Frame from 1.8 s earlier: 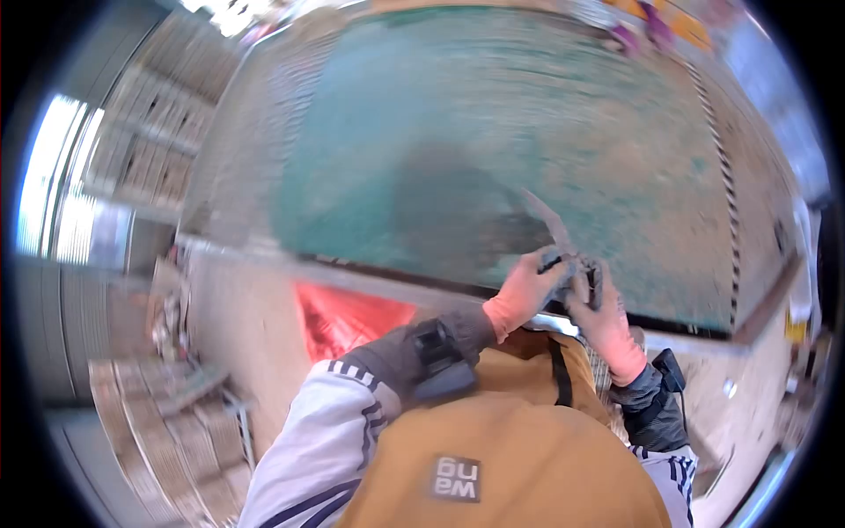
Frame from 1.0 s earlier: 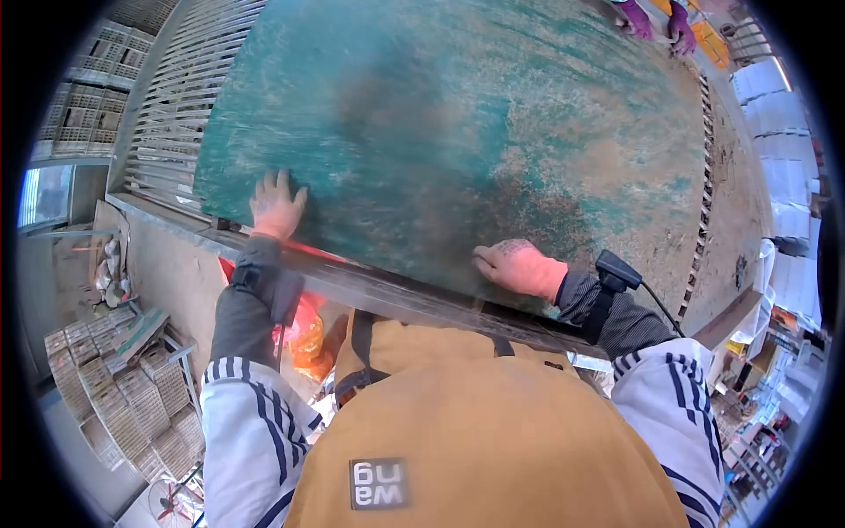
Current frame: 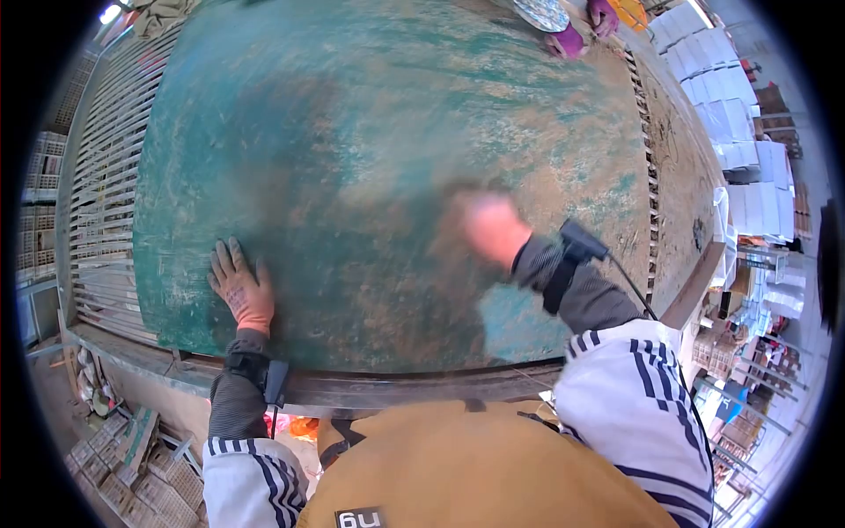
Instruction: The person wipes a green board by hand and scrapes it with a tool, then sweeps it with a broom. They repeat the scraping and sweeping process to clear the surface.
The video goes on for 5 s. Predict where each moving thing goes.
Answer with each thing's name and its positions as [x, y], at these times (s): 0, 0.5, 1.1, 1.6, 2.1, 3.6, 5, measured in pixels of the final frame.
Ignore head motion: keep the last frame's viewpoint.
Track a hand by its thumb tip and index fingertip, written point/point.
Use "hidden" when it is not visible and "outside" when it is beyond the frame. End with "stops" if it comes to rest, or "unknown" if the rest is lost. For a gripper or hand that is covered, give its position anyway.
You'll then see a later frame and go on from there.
metal scraping knife: [462, 198] [505, 204] [521, 225] [552, 250] [539, 296] [563, 320] [475, 257]
left hand: [259, 261]/[231, 237] [260, 261]/[233, 237] [258, 261]/[234, 239] [259, 261]/[234, 238] [259, 258]/[233, 239] [437, 320]/[441, 281] [353, 274]/[350, 236]
right hand: [463, 221]/[464, 213] [499, 237]/[499, 231] [523, 248]/[525, 244] [550, 265]/[553, 259] [539, 306]/[539, 302] [556, 330]/[561, 326] [477, 279]/[478, 272]

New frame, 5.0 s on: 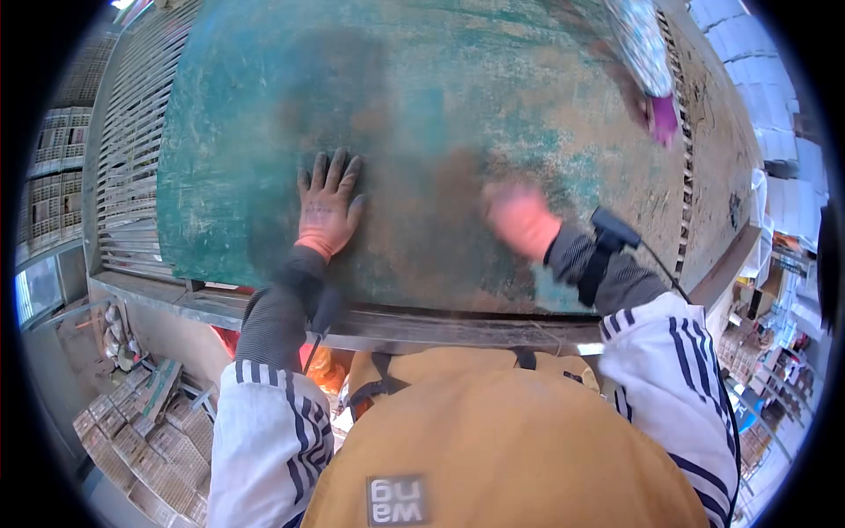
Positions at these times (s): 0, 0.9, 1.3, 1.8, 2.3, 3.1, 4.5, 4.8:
metal scraping knife: [488, 187] [415, 197] [407, 277] [580, 243] [579, 261] [607, 255] [656, 210] [627, 243]
left hand: [359, 196]/[357, 158] [286, 182]/[269, 154] [290, 196]/[273, 172] [466, 174]/[469, 137] [470, 176]/[478, 136] stops
right hand: [489, 210]/[492, 204] [439, 216]/[432, 209] [424, 289]/[421, 286] [579, 259]/[581, 245] [578, 283]/[581, 244] [606, 265]/[617, 234] [650, 219]/[661, 196] [614, 248]/[624, 220]

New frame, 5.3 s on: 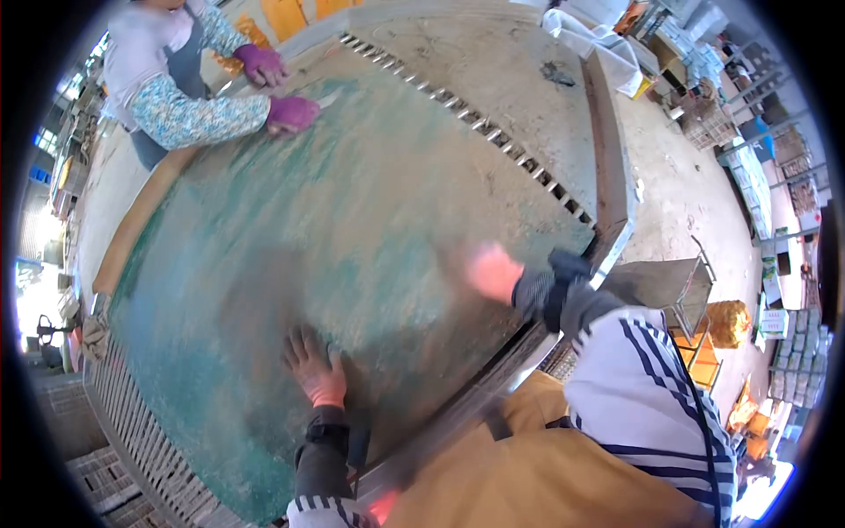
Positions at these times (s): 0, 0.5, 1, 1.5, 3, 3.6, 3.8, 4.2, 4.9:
metal scraping knife: [458, 252] [461, 232] [421, 266] [393, 285] [415, 148] [423, 141] [361, 211] [390, 140] [409, 219]
right hand: [453, 259]/[440, 236] [469, 241]/[458, 219] [436, 261]/[416, 234] [408, 284]/[388, 266] [417, 168]/[411, 152] [437, 151]/[428, 140] [374, 211]/[354, 191] [399, 150]/[399, 146] [424, 210]/[404, 189]

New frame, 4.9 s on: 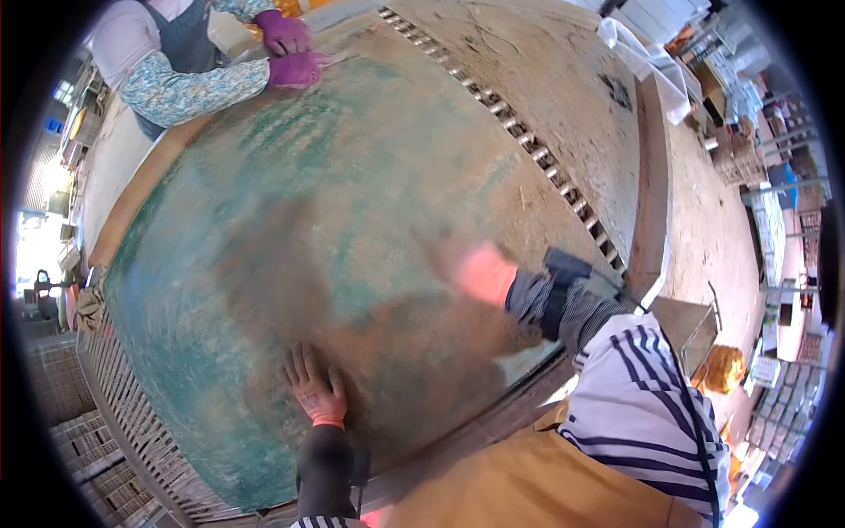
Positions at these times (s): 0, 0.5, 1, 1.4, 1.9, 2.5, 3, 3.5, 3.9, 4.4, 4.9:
metal scraping knife: [437, 247] [467, 252] [447, 236] [419, 214] [448, 298] [477, 314] [473, 303] [511, 254] [530, 245] [546, 172] [482, 300]
right hand: [455, 238]/[437, 211] [468, 258]/[452, 228] [439, 241]/[420, 210] [433, 213]/[416, 189] [464, 310]/[452, 288] [481, 320]/[480, 310] [476, 303]/[462, 275] [515, 261]/[505, 229] [531, 245]/[527, 215] [543, 187]/[544, 176] [485, 307]/[475, 278]

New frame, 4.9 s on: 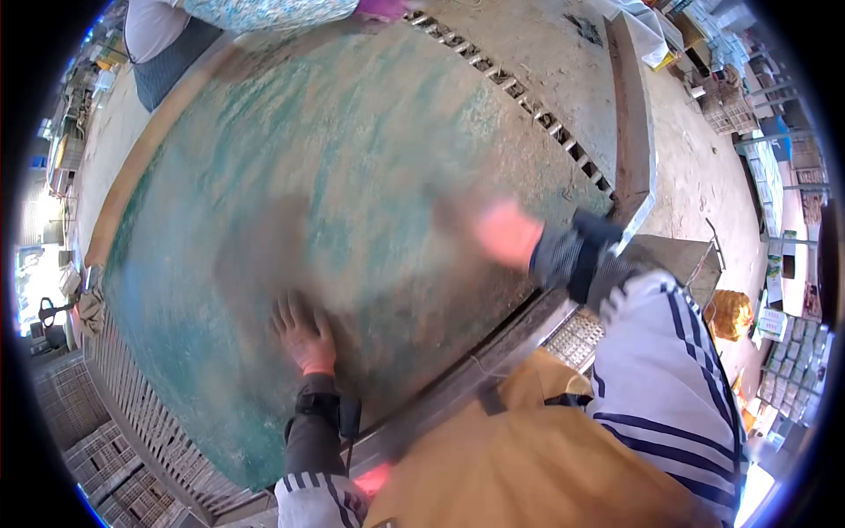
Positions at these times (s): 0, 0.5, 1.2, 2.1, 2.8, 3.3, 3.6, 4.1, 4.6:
metal scraping knife: [458, 213] [483, 226] [528, 181] [503, 142] [521, 165] [542, 118] [464, 231] [435, 317] [419, 343]
left hand: [318, 312]/[292, 292] [316, 314]/[291, 292] [319, 313]/[293, 292] [318, 311]/[293, 291] [318, 310]/[292, 290] [317, 310]/[292, 288] [334, 313]/[310, 290] [415, 354]/[426, 307] [409, 366]/[426, 347]
right hand: [462, 220]/[447, 190] [497, 239]/[484, 215] [537, 194]/[536, 190] [512, 160]/[508, 143] [530, 174]/[520, 145] [546, 139]/[544, 112] [464, 240]/[465, 218] [538, 273]/[541, 257] [566, 259]/[569, 249]

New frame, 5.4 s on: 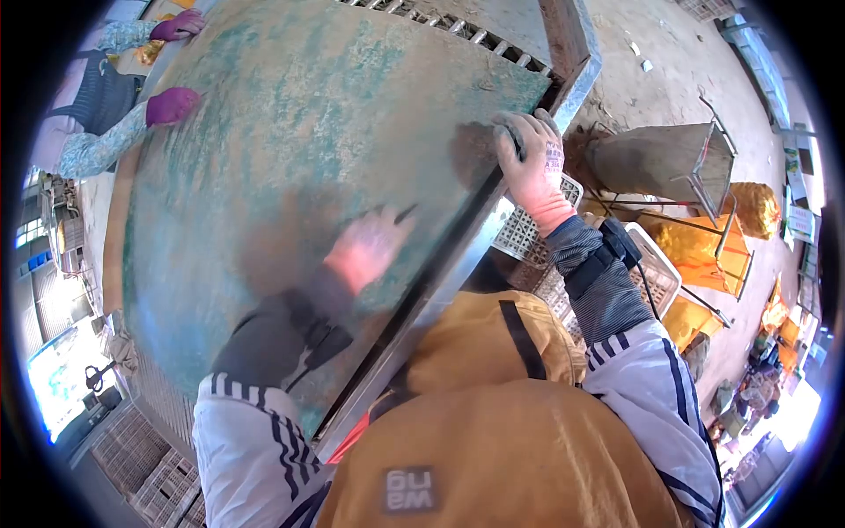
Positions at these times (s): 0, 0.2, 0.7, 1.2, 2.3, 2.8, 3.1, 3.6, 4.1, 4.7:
metal scraping knife: [400, 218] [434, 137] [443, 96] [472, 70] [433, 95] [417, 72] [401, 124] [391, 101] [383, 96] [384, 141]
left hand: [389, 238]/[410, 209] [425, 153]/[444, 127] [432, 114]/[452, 88] [460, 84]/[473, 63] [418, 106]/[434, 84] [407, 85]/[417, 69] [387, 132]/[404, 106] [383, 107]/[391, 92] [376, 107]/[389, 77] [373, 155]/[384, 132]
right hand: [501, 132]/[501, 120] [507, 130]/[505, 121] [506, 135]/[507, 136] stops

